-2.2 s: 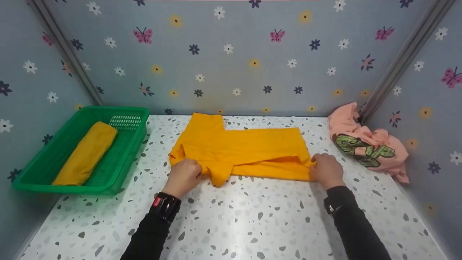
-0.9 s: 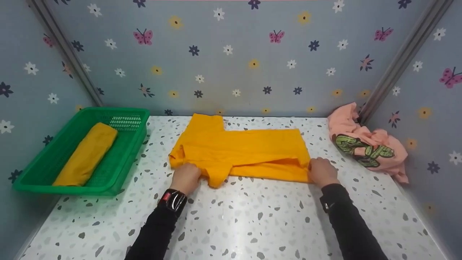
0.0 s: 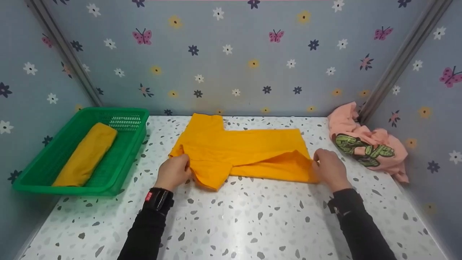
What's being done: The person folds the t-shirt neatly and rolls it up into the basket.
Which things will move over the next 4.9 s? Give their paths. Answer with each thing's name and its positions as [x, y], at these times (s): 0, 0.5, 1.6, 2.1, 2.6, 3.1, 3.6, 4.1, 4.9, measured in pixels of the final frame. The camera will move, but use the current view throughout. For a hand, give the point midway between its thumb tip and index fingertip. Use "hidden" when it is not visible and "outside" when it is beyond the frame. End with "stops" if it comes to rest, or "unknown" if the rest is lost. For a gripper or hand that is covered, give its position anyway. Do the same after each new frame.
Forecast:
left hand: [183, 165] [181, 160] [194, 170] [195, 163] [196, 161] [190, 154] [184, 140] [173, 137] [166, 135]
right hand: [309, 158] [310, 159] [290, 180] [289, 172] [289, 170] [299, 160] [306, 146] [316, 149] [321, 152]

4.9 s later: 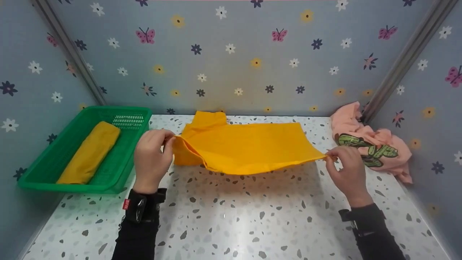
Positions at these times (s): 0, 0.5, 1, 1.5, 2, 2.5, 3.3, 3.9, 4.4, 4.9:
yellow-orange t-shirt: [244, 147] [245, 153] [244, 160] [245, 165] [245, 167] [245, 166] [245, 162] stops
left hand: [169, 133] [176, 147] [181, 167] [178, 180] [176, 183] [172, 180] [169, 169] [170, 164] [171, 155] [174, 147]
right hand: [323, 152] [322, 163] [319, 176] [319, 188] [320, 201] [321, 200] [321, 191] [321, 186] [321, 180] [321, 178]

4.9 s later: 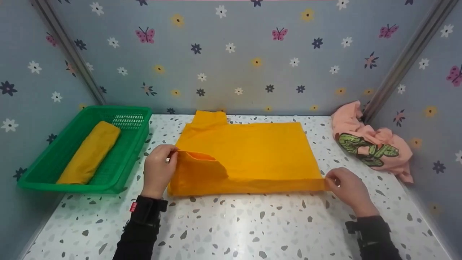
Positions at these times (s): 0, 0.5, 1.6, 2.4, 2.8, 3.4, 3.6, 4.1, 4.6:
left hand: [174, 147] [176, 139] [181, 130] [180, 131] [178, 133] [175, 147] [176, 153] [179, 170] [176, 184]
right hand: [322, 177] [321, 172] [316, 164] [313, 159] [310, 157] [311, 162] [311, 165] [311, 177] [312, 182]

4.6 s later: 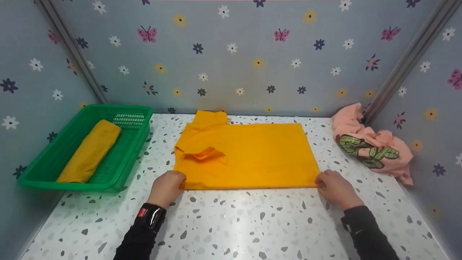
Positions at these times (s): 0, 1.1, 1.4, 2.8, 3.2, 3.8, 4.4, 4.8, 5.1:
yellow-orange t-shirt: [245, 157] [246, 162] [246, 166] [245, 172] [246, 173] [246, 175] stops
left hand: [176, 184] [172, 188] [171, 193] [170, 203] [169, 203] [169, 205] [167, 209] [173, 196] [174, 172]
right hand: [312, 183] [316, 193] [319, 199] [321, 208] [321, 210] [322, 213] [322, 214] [320, 204] [315, 186]

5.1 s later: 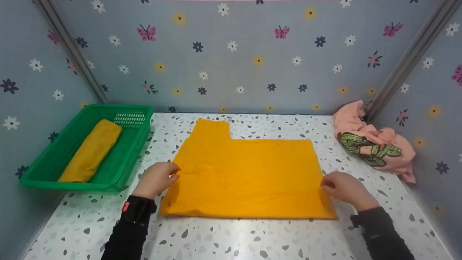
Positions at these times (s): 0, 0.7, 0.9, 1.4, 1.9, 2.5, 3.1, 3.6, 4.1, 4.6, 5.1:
left hand: [174, 171] [172, 154] [172, 151] [171, 152] [171, 157] [176, 154] [193, 157] [207, 168] [212, 186] [210, 188] [206, 174]
right hand: [316, 184] [310, 167] [310, 162] [309, 158] [312, 159] [312, 160] [306, 160] [300, 168] [294, 176] [291, 179] [287, 176]

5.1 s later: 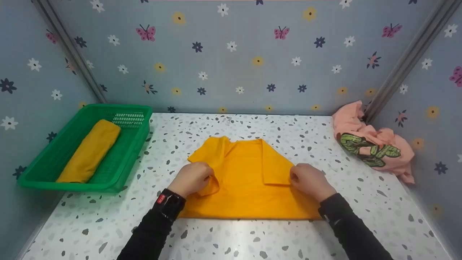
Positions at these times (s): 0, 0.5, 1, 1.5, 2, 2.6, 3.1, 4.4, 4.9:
yellow-orange t-shirt: [245, 181] [245, 181] [245, 181] [245, 181] [245, 181] [245, 181] [245, 181] [251, 174] [251, 172]
left hand: [206, 174] [186, 157] [182, 156] [185, 157] [186, 154] [184, 154] [183, 148] [189, 118] [193, 111]
right hand: [286, 177] [274, 174] [268, 174] [263, 178] [262, 180] [262, 175] [268, 168] [308, 139] [309, 139]

